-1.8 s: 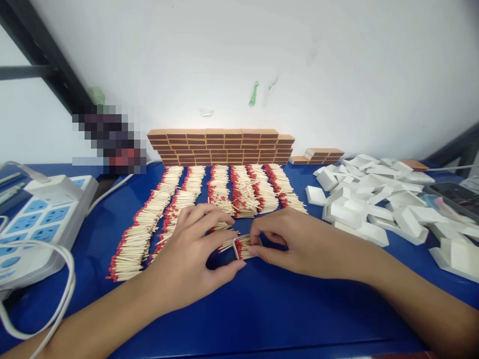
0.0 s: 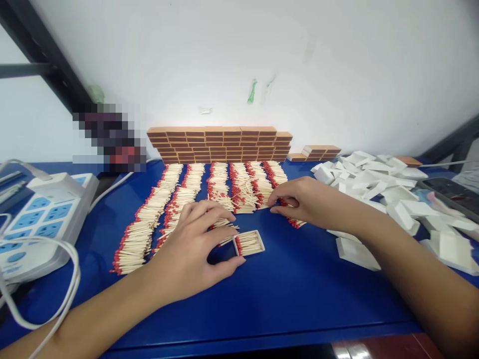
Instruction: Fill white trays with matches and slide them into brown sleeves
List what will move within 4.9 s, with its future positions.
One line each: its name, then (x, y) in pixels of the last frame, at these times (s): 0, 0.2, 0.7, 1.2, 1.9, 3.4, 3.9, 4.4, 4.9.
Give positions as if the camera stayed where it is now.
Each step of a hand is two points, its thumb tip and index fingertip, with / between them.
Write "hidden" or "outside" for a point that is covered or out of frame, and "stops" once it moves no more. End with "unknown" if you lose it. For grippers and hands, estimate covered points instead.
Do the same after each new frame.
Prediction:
red-tipped match: (263, 208) (263, 209) (265, 209) (265, 210) (246, 239) hidden hidden hidden hidden
red-tipped match: hidden hidden hidden hidden hidden (260, 219) (261, 219) (246, 239) hidden
right hand: (274, 209)/(270, 211) (273, 209)/(275, 215) (274, 208)/(272, 212) (273, 208)/(276, 214) (258, 240)/(262, 245) (268, 220)/(275, 221) (267, 220)/(275, 223) (259, 238)/(262, 244) (273, 207)/(278, 211)

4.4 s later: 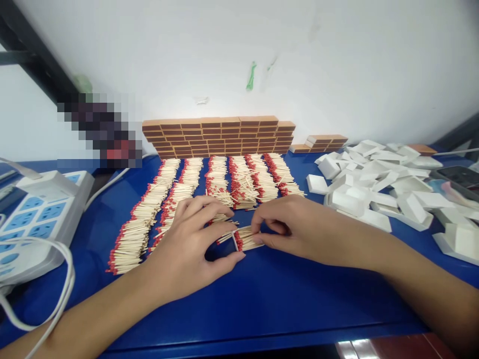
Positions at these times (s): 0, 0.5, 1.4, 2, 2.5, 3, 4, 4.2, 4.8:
red-tipped match: hidden (269, 204) (255, 218) (247, 227) hidden hidden hidden hidden hidden
red-tipped match: hidden hidden hidden hidden hidden (267, 205) (263, 202) (264, 202) (243, 228)
right hand: (260, 235)/(263, 241) (274, 202)/(280, 206) (262, 213)/(267, 215) (256, 225)/(262, 230) (279, 207)/(285, 211) (274, 202)/(277, 206) (273, 199)/(273, 204) (273, 200)/(271, 204) (256, 226)/(259, 230)

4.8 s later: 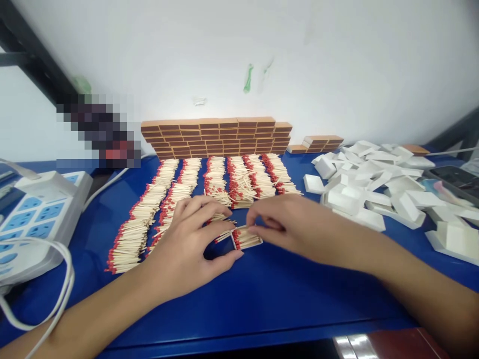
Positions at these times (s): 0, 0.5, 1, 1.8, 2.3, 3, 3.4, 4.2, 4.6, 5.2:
red-tipped match: hidden hidden (261, 199) (260, 210) (259, 212) (242, 232) hidden hidden hidden hidden
right hand: (253, 226)/(257, 230) (275, 197)/(275, 202) (273, 196)/(274, 201) (271, 211)/(273, 215) (265, 210)/(270, 214) (251, 229)/(255, 233) (253, 223)/(255, 228) (259, 236)/(241, 251) (262, 229)/(246, 244) (258, 236)/(244, 249)

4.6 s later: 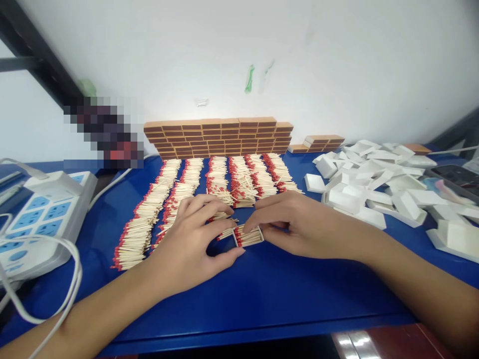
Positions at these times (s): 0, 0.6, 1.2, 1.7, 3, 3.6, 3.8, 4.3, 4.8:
white match tray: (249, 235) (247, 236) (248, 236) (245, 229) (224, 196) (226, 196) (226, 198) (226, 200) hidden
brown printed matchbox sleeve: hidden hidden hidden hidden (248, 182) (250, 181) (248, 183) (247, 186) (232, 215)
left hand: (239, 244)/(240, 229) (240, 244)/(240, 230) (238, 244)/(240, 229) (235, 238)/(237, 225) (217, 208)/(213, 196) (219, 209)/(214, 196) (220, 210)/(215, 196) (223, 213)/(218, 194) (237, 235)/(227, 191)
right hand: (264, 227)/(248, 241) (259, 234)/(246, 246) (269, 230)/(256, 247) (307, 150)/(303, 156) (251, 173)/(267, 193) (256, 175)/(270, 193) (253, 181)/(268, 196) (254, 179)/(262, 199) (242, 214)/(226, 188)

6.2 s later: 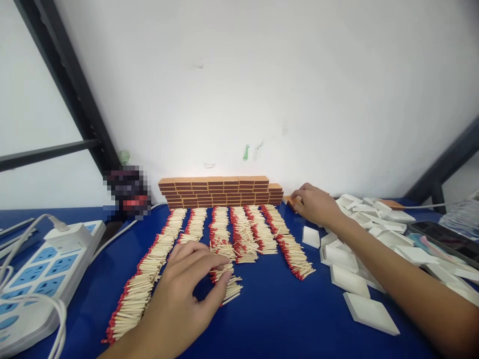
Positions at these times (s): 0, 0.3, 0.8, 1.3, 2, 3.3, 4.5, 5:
brown printed matchbox sleeve: (293, 202) (295, 205) (299, 209) hidden hidden (294, 215) stops
pair of brown matchboxes: (275, 188) (275, 188) (275, 188) (275, 188) (276, 188) (279, 194) (294, 208) (294, 208)
white match tray: hidden hidden hidden hidden hidden (312, 209) (312, 210) (259, 317)
left hand: (223, 268)/(232, 266) (223, 268)/(232, 265) (223, 268)/(232, 266) (223, 269)/(232, 267) (224, 270)/(233, 268) (224, 275)/(235, 271) (224, 271)/(233, 265) (253, 334)/(258, 297)
right hand: (295, 203)/(293, 200) (293, 207)/(296, 202) (297, 209)/(302, 209) (294, 199)/(289, 198) (272, 186)/(285, 194) (278, 188)/(291, 196) (318, 216)/(324, 219) (270, 318)/(274, 313)

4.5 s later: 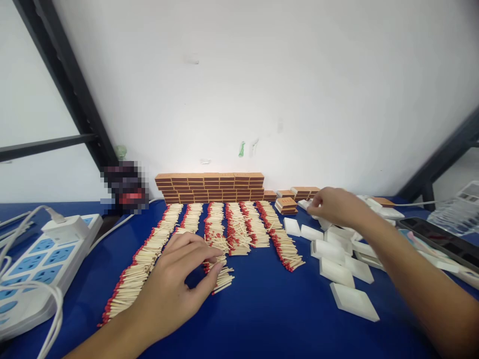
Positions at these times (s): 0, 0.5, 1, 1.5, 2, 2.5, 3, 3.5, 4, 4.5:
white match tray: (306, 206) (248, 304) (244, 293) (254, 287) (255, 275) (255, 279) (250, 272) (253, 272) (260, 281) (256, 273)
red-tipped match: hidden hidden (259, 250) (261, 254) (270, 258) (272, 263) (256, 255) hidden hidden hidden
red-tipped match: hidden hidden hidden hidden hidden hidden hidden hidden (291, 261) (282, 246)
left hand: (216, 261)/(225, 255) (243, 320)/(248, 286) (237, 307)/(240, 286) (249, 300)/(247, 282) (251, 289)/(248, 275) (254, 292)/(249, 275) (252, 285)/(246, 268) (255, 285)/(249, 267) (259, 294)/(251, 277) (256, 284)/(249, 269)
right hand: (311, 212)/(317, 215) (258, 305)/(263, 300) (262, 249)/(270, 252) (265, 252)/(274, 256) (272, 251)/(278, 255) (277, 263)/(282, 263) (262, 255)/(266, 257) (285, 258)/(290, 258) (295, 264)/(300, 262) (287, 250)/(295, 253)

